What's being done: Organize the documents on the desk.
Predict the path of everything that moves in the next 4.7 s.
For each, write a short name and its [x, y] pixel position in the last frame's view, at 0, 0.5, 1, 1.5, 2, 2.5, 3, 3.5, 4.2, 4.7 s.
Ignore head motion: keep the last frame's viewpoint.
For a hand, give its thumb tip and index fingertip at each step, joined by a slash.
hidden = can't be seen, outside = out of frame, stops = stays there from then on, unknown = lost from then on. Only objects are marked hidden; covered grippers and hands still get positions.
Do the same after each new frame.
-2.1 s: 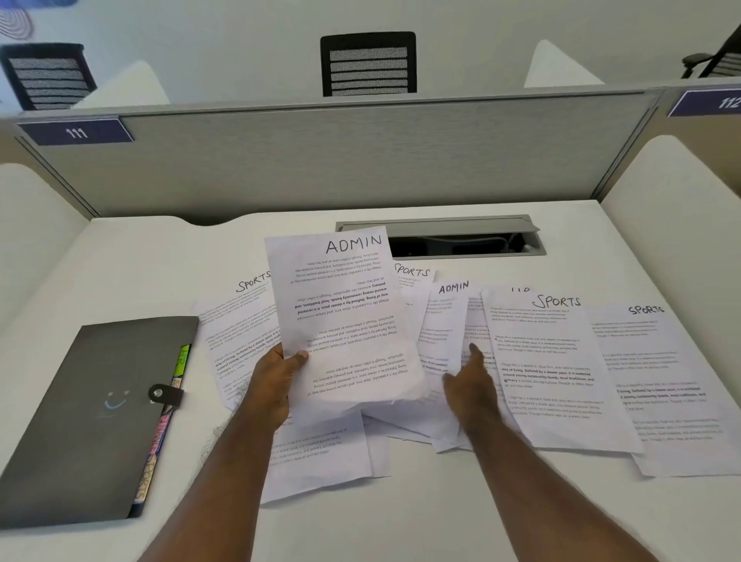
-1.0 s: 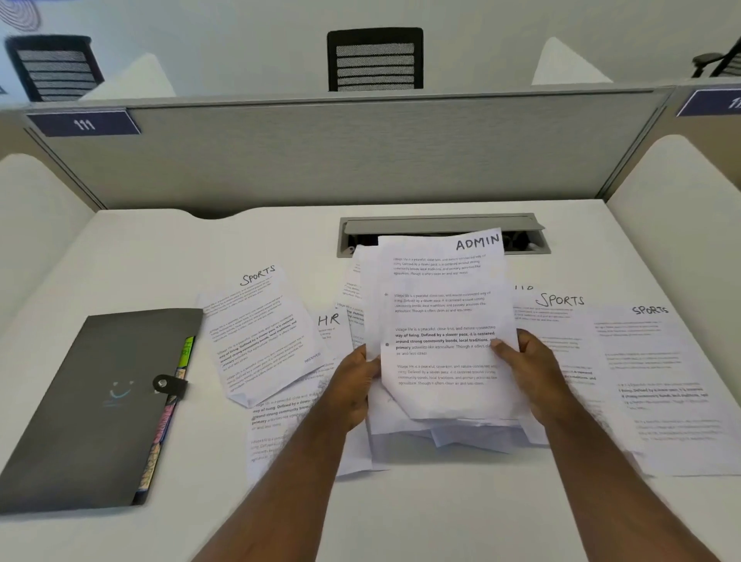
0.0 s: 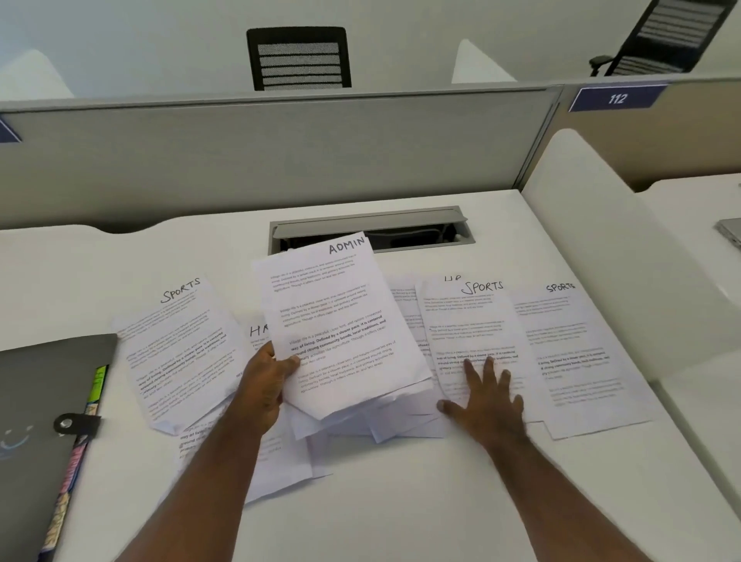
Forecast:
paper sheet marked ADMIN: [338, 324] [345, 326] [320, 327] [289, 324] [287, 326] [286, 327] [284, 328] [279, 326] stops
paper sheet marked SPORTS: [477, 345] [492, 345] [526, 329] [515, 337] [515, 337] [515, 337] hidden hidden hidden hidden
paper sheet marked HR: [411, 319] [411, 319] [411, 319] [436, 339] [424, 310] [509, 227] [511, 333] [553, 339] stops
paper sheet marked HR: hidden hidden hidden [397, 360] [397, 360] [397, 360] [397, 360] [398, 357] [406, 346] [490, 345]
left hand: [299, 363]/[299, 340] [304, 364]/[306, 341] [282, 367]/[281, 344] [257, 369]/[254, 347] [253, 370]/[249, 347] [251, 371]/[248, 348] [250, 372]/[245, 348] stops
right hand: [441, 399]/[469, 359] [476, 412]/[464, 395] [505, 373]/[498, 351] [402, 405]/[417, 366] [457, 321]/[455, 295] [568, 250]/[574, 222] [483, 362]/[486, 343] [417, 388]/[450, 353] [459, 350]/[469, 329] [525, 360]/[558, 333]

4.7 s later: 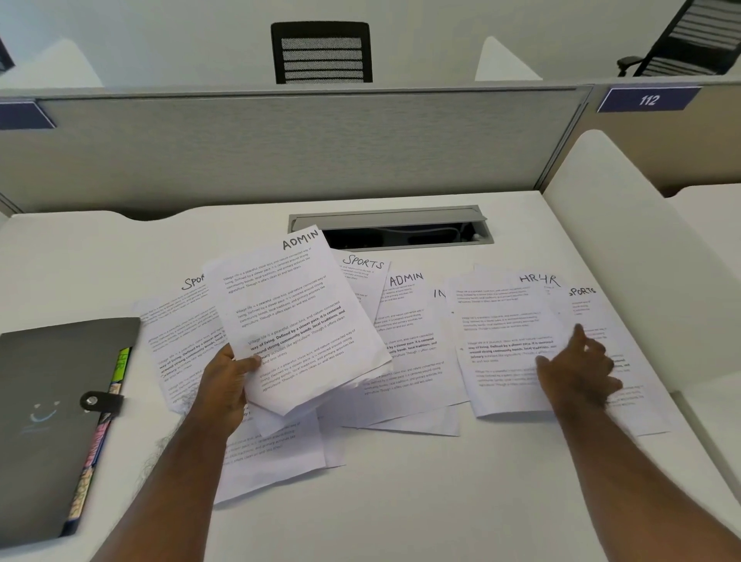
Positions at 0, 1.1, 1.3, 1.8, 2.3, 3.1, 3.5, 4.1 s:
paper sheet marked ADMIN: [295, 319] [293, 319] [292, 321] [290, 323] [293, 319] [296, 318] [298, 320] [317, 323]
paper sheet marked ADMIN: [408, 344] [406, 340] [405, 340] [404, 347] [395, 360] [401, 358] [407, 361] [455, 271]
left hand: [262, 362]/[258, 338] [258, 362]/[255, 340] [257, 364]/[254, 341] [255, 366]/[251, 344] [258, 363]/[254, 341] [262, 361]/[259, 338] [262, 363]/[259, 340] [279, 359]/[280, 336]
right hand: [541, 363]/[577, 337] [424, 388]/[418, 357] [433, 396]/[419, 383] [428, 387]/[437, 362] [406, 397]/[440, 359] [410, 394]/[452, 346] [445, 361]/[453, 362] [501, 305]/[499, 300]

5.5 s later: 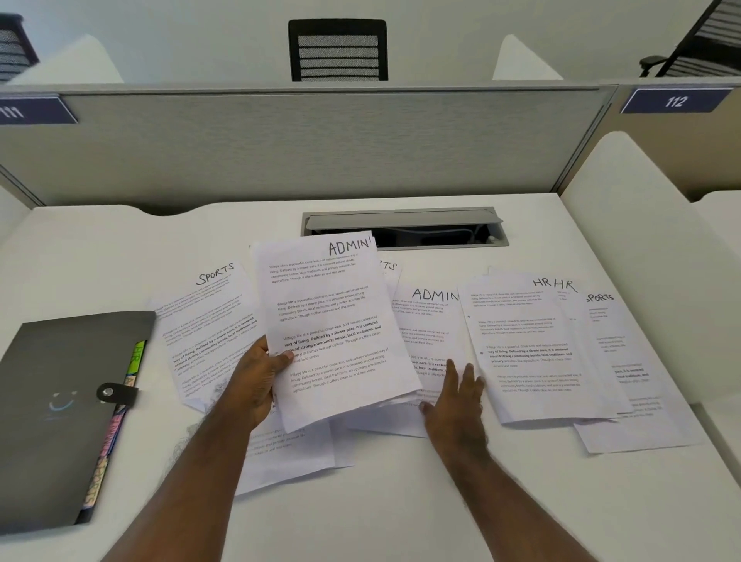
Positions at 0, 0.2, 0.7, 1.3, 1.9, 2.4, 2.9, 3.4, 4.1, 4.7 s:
paper sheet marked ADMIN: [428, 353] [429, 353] [424, 359] [478, 300] [375, 326] [381, 333] [346, 319] [380, 329] [381, 339] [381, 349]
left hand: [293, 358]/[294, 335] [295, 358]/[297, 334] [292, 358]/[293, 335] [294, 357]/[295, 336] [333, 361]/[337, 333] [309, 336]/[328, 330] [314, 338]/[310, 321] [256, 311]/[285, 310] [316, 350]/[312, 323] [317, 349]/[315, 332]
right hand: [424, 401]/[453, 362] [425, 399]/[454, 359] [458, 399]/[474, 356] [533, 294]/[535, 292] [432, 331]/[445, 345] [428, 355]/[432, 334] [447, 334]/[432, 323] [447, 349]/[445, 333] [441, 360]/[444, 343] [438, 368]/[439, 344]

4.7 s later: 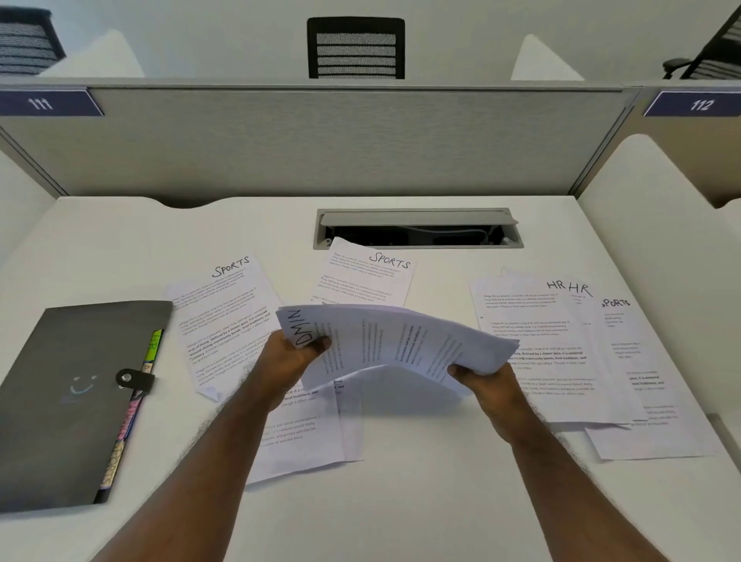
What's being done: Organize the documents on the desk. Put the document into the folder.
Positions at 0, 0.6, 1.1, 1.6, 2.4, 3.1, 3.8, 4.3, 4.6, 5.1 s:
paper sheet marked ADMIN: [394, 345] [330, 374] [290, 371] [246, 383] [240, 383] [198, 371] [134, 360] [109, 382] [95, 423] [129, 410]
dark grey smiley folder: [78, 399] [78, 399] [78, 399] [38, 406] [18, 401] [14, 398] [14, 385] [20, 385] [36, 389] [58, 395]
left hand: [331, 343]/[329, 326] [288, 327]/[290, 319] [106, 336]/[111, 325] [121, 414]/[101, 391] [51, 399]/[89, 368] [59, 400]/[65, 346] [68, 392]/[80, 341] [73, 398]/[79, 346] unknown
right hand: [450, 367]/[452, 343] [410, 377]/[399, 365] [337, 404]/[327, 392] [294, 417]/[287, 404] [284, 416]/[278, 404] [250, 404]/[240, 390] [171, 393]/[174, 373] [119, 396]/[120, 387] [99, 411]/[98, 403] [172, 402]/[171, 378]

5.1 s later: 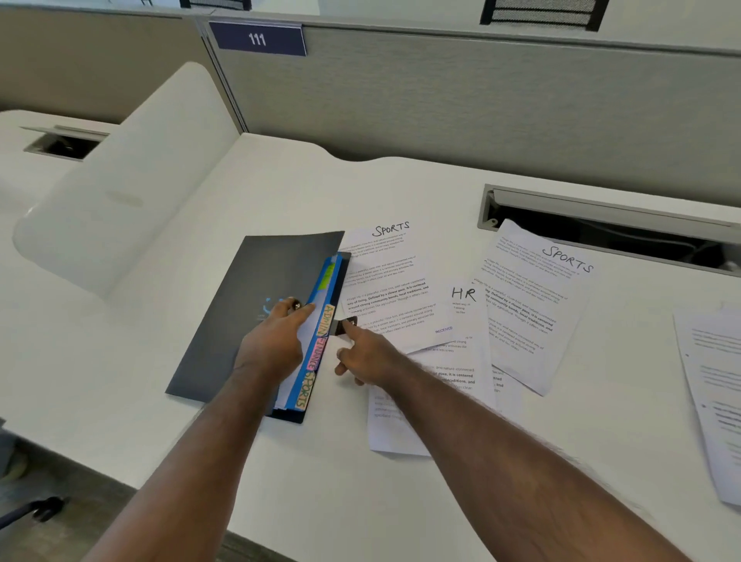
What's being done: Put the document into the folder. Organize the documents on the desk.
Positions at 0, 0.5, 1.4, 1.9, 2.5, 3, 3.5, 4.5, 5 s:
paper sheet marked SPORTS: [390, 290] [390, 290] [413, 296] [480, 319] [549, 330] [452, 296] [439, 295] [485, 329] [515, 290]
paper sheet marked SPORTS: [531, 305] [531, 305] [531, 305] [531, 305] [531, 305] [531, 305] [531, 303] [569, 300] [581, 330]
left hand: [298, 338]/[310, 301] [322, 331]/[324, 316] [429, 360]/[436, 330] [491, 398]/[503, 380] [501, 340]/[471, 316] [419, 316]/[427, 311] [406, 317]/[412, 308] [486, 330]/[494, 327] [532, 337]/[546, 340]
right hand: [343, 353]/[338, 328] [428, 359]/[416, 342] [478, 381]/[497, 347] [566, 345]/[544, 364] [602, 385]/[592, 370] [547, 372]/[574, 359] [557, 367]/[590, 347] [660, 390]/[655, 376] [650, 418]/[663, 397]

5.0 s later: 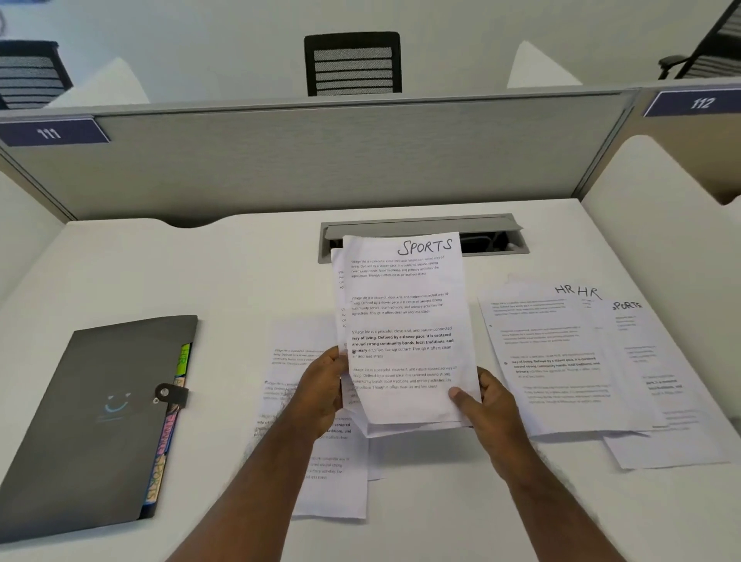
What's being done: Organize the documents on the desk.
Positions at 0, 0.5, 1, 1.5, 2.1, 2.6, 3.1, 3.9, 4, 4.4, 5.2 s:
paper sheet marked SPORTS: hidden hidden hidden hidden [620, 379] [620, 379] [620, 379] [559, 359] [560, 359] [620, 296] [449, 329]
paper sheet marked HR: [617, 353] [617, 353] [617, 353] [617, 353] [569, 354] [561, 357] [500, 332] [491, 410] stops
paper sheet marked HR: [553, 359] [553, 359] [560, 355] [551, 356] [552, 413] [552, 413] [552, 413] hidden hidden hidden hidden
paper sheet marked SPORTS: [409, 330] [418, 352] [415, 337] [422, 325] [397, 321] [401, 319] [410, 317] [409, 321] [412, 321] [410, 324] hidden
left hand: [350, 352]/[365, 350] [386, 392]/[389, 366] [388, 381]/[391, 351] [394, 367]/[396, 337] [375, 365]/[376, 334] [378, 365]/[377, 334] [384, 360]/[385, 331] [382, 366]/[384, 337] [385, 365]/[388, 338] [384, 365]/[388, 340] [420, 374]/[427, 347]
right hand: [453, 390]/[458, 369] [465, 404]/[476, 374] [513, 406]/[550, 374] [497, 411]/[496, 418] [517, 394]/[546, 368] [543, 390]/[546, 381] [479, 389]/[482, 374] [583, 402]/[633, 389] [599, 398]/[633, 388] [666, 347]/[664, 344] [509, 362]/[519, 344]

